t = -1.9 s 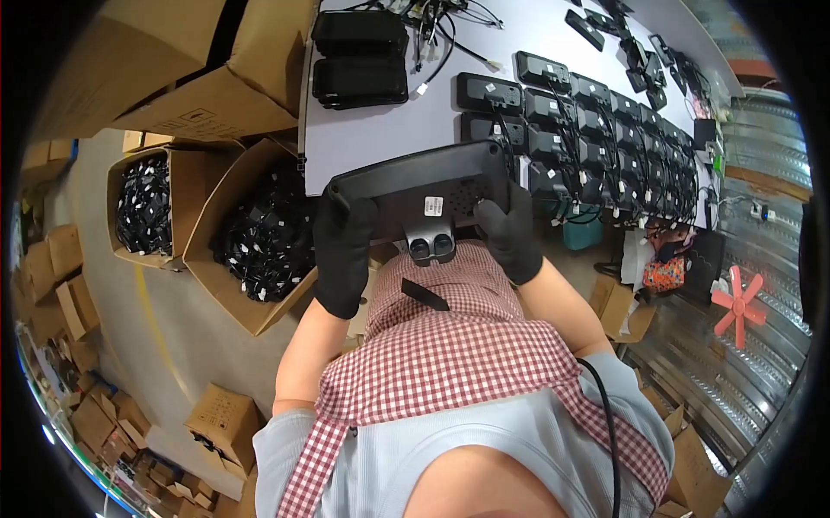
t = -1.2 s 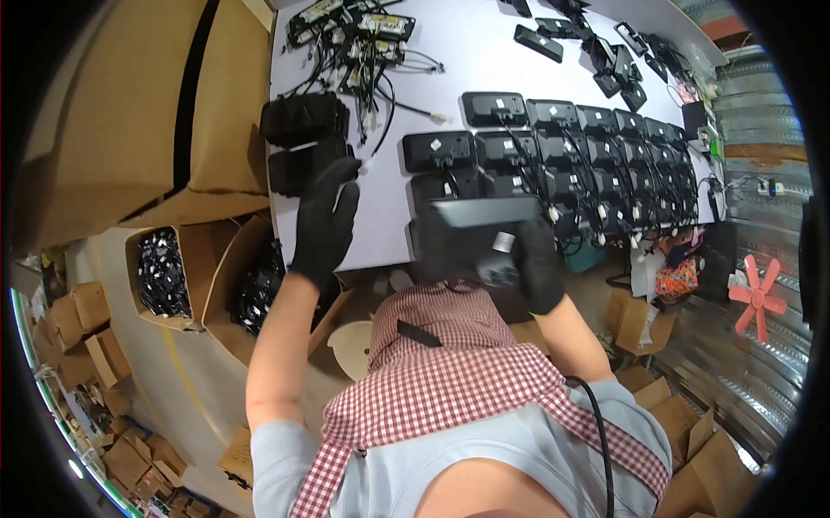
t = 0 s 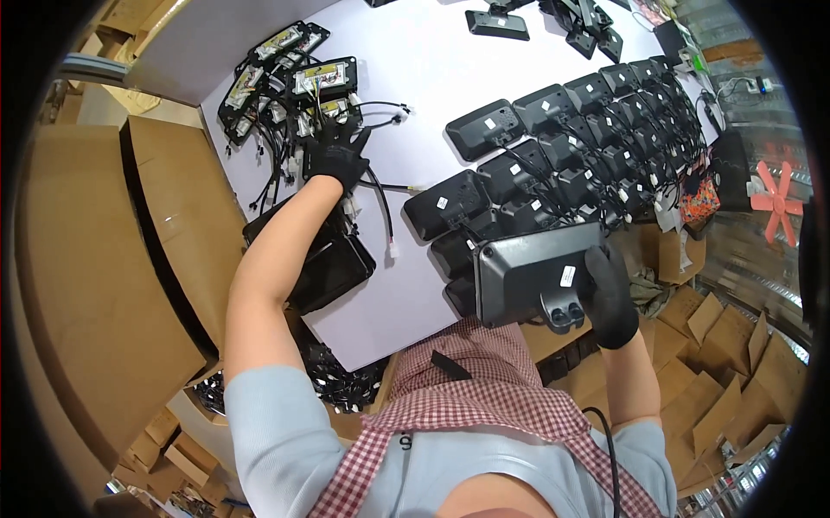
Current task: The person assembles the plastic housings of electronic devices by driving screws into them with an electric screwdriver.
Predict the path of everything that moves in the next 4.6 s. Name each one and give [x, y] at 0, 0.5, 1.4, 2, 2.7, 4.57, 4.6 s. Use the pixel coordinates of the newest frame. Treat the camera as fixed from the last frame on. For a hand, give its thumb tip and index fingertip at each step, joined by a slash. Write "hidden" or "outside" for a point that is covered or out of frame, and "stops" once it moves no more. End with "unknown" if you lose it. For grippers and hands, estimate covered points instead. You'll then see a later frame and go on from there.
black plastic device housing with mount and white label: [538, 272] [505, 255] [410, 163] [405, 167] [455, 125] [405, 169] [405, 169]
left hand: [363, 164]/[364, 132] [319, 133]/[331, 122] [406, 162]/[400, 153] [403, 169]/[401, 141] [450, 139]/[455, 114] [480, 204]/[463, 171] [475, 208]/[457, 173]
right hand: [590, 249]/[572, 245] [559, 231]/[545, 224] [477, 246]/[477, 215] [478, 247]/[478, 219] [502, 206]/[506, 183] [537, 151]/[532, 141] [542, 145]/[534, 132]

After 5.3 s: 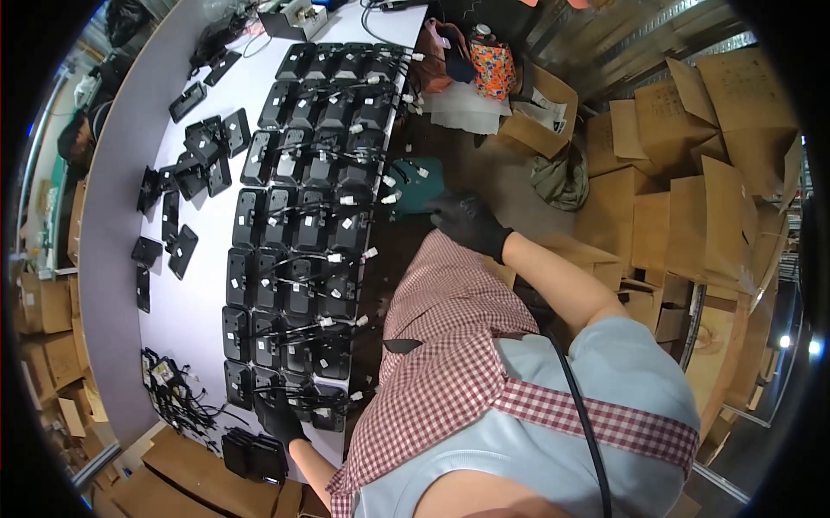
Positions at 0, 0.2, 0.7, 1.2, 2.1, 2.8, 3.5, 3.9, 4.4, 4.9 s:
black corded electric screwdriver: [402, 5] [402, 5] [402, 5] [402, 5] [394, 12] outside outside outside outside outside
gray automatic screw feeder box: [293, 18] [293, 18] [293, 18] [293, 18] [293, 18] [293, 18] [293, 18] [293, 18] [289, 20] [251, 29]
left hand: [280, 392]/[254, 384] [277, 390]/[262, 388] [332, 326]/[312, 323] [344, 219]/[333, 216] [345, 125]/[338, 127] outside/[389, 5] [368, 5]/[375, 11] [262, 37]/[265, 53] [283, 28]/[283, 36] [236, 42]/[234, 52]
right hand: [436, 220]/[430, 210] [447, 203]/[440, 194] [532, 149]/[524, 143] [515, 127]/[509, 125] [404, 22]/[398, 15] outside outside outside [323, 3]/[317, 9] outside/[317, 4]

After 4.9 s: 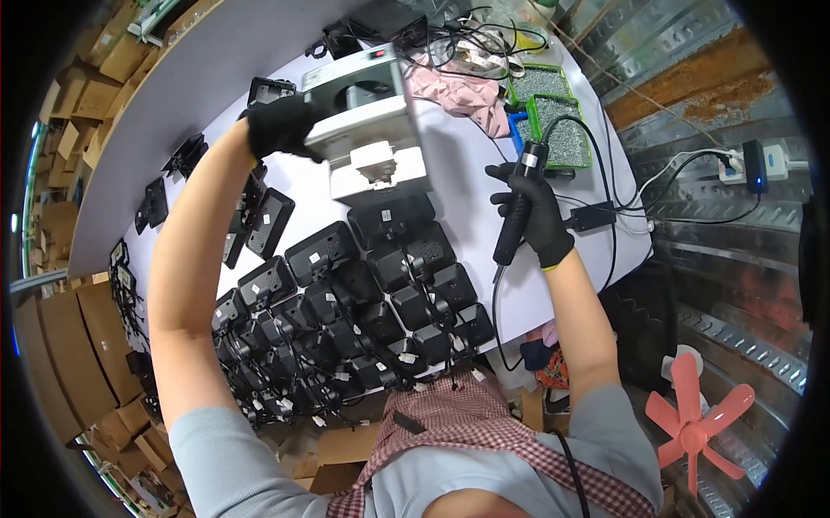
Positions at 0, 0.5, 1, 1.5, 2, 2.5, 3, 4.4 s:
black corded electric screwdriver: [519, 205] [466, 188] [439, 113] [428, 132] [430, 108] [450, 110] [406, 192] [277, 191]
gray automatic screw feeder box: [366, 126] [296, 154] [308, 199] [286, 209] [292, 165] [327, 133] [328, 132] [343, 150]
left hand: [321, 137]/[329, 126] [254, 172]/[270, 159] [258, 178]/[265, 172] [246, 194]/[252, 185] [262, 163]/[253, 172] [304, 148]/[309, 138] [311, 133]/[311, 129] [376, 248]/[363, 208]
right hand: [510, 179]/[497, 169] [459, 167]/[447, 161] [429, 98]/[406, 94] [397, 112]/[396, 114] [412, 86]/[420, 76] [451, 83]/[438, 83] [450, 157]/[427, 162] [309, 164]/[307, 150]

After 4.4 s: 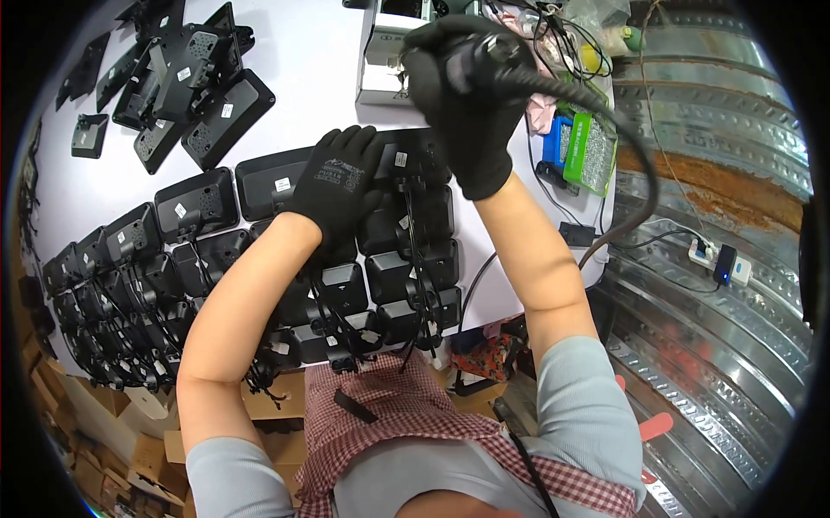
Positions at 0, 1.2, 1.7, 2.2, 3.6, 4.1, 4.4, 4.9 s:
black corded electric screwdriver: [469, 67] [529, 129] [520, 131] [510, 116] [535, 186] [508, 197] [528, 115] [539, 193]
left hand: [376, 191]/[383, 138] [374, 187]/[379, 139] [375, 189]/[379, 139] [375, 189]/[379, 138] [373, 184]/[380, 137] [375, 182]/[383, 134] [380, 188]/[383, 139] [374, 204]/[376, 159]
right hand: [415, 52]/[428, 34] [518, 106]/[538, 89] [497, 111]/[516, 96] [488, 93]/[503, 81] [530, 168]/[543, 148] [465, 177]/[479, 166] [516, 85]/[542, 63] [530, 171]/[551, 142]

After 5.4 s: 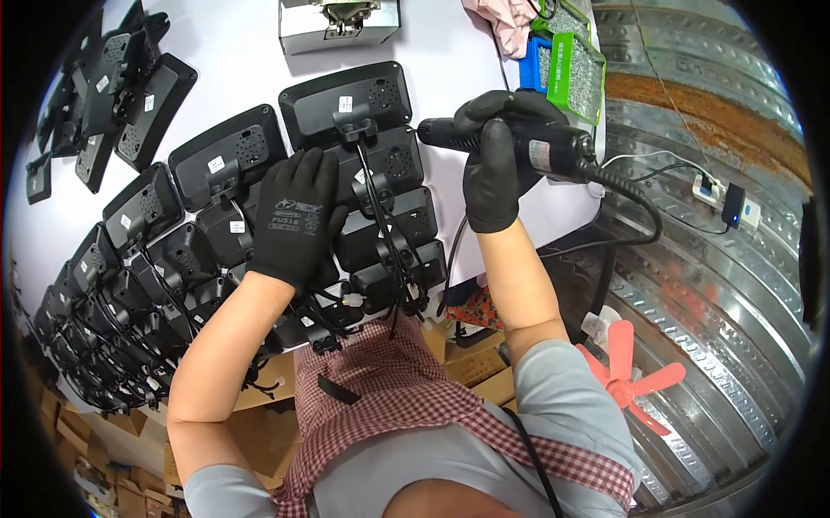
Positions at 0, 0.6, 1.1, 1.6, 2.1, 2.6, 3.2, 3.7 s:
black corded electric screwdriver: [506, 141] [473, 98] [445, 1] [528, 206] [515, 214] [520, 205] [484, 173] [427, 1]
left hand: [340, 208]/[331, 155] [341, 207]/[332, 157] [345, 209]/[336, 157] [339, 202]/[333, 152] [337, 202]/[331, 151] [338, 204]/[332, 152] [337, 209]/[327, 160] [348, 175]/[351, 153]
right hand: [486, 122]/[512, 97] [422, 95]/[438, 70] outside [511, 189]/[536, 161] [496, 203]/[522, 172] [504, 193]/[529, 166] [441, 169]/[457, 146] outside

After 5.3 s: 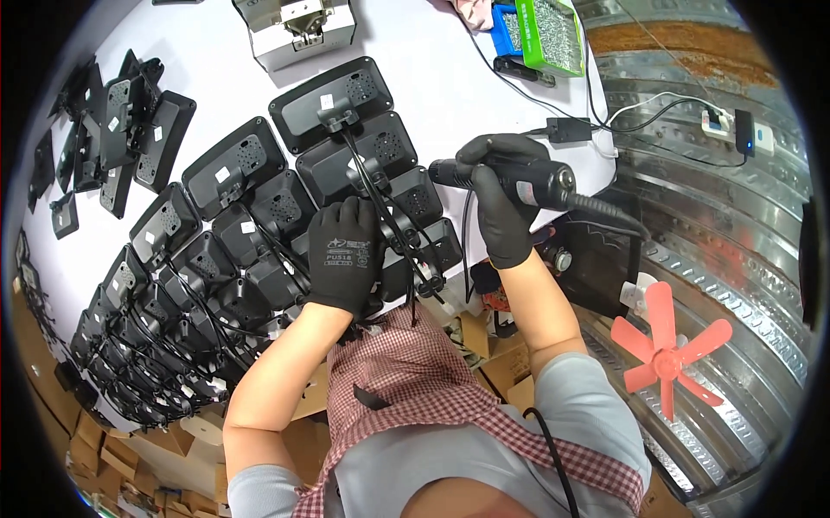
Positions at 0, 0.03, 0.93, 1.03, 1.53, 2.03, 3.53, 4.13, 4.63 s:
black corded electric screwdriver: [502, 179] [498, 180] outside outside outside [545, 160] [524, 228] [497, 254] [477, 73]
left hand: [378, 240]/[366, 204] [378, 238]/[366, 205] [379, 228]/[376, 209] [377, 225]/[373, 206] [382, 230]/[376, 216] [377, 220]/[373, 206] [376, 235]/[365, 207] stops
right hand: [468, 171]/[488, 139] [464, 172]/[483, 140] outside outside [286, 4]/outside [525, 144]/[545, 124] [501, 216]/[526, 192] [455, 241]/[474, 223] [451, 47]/[482, 11]

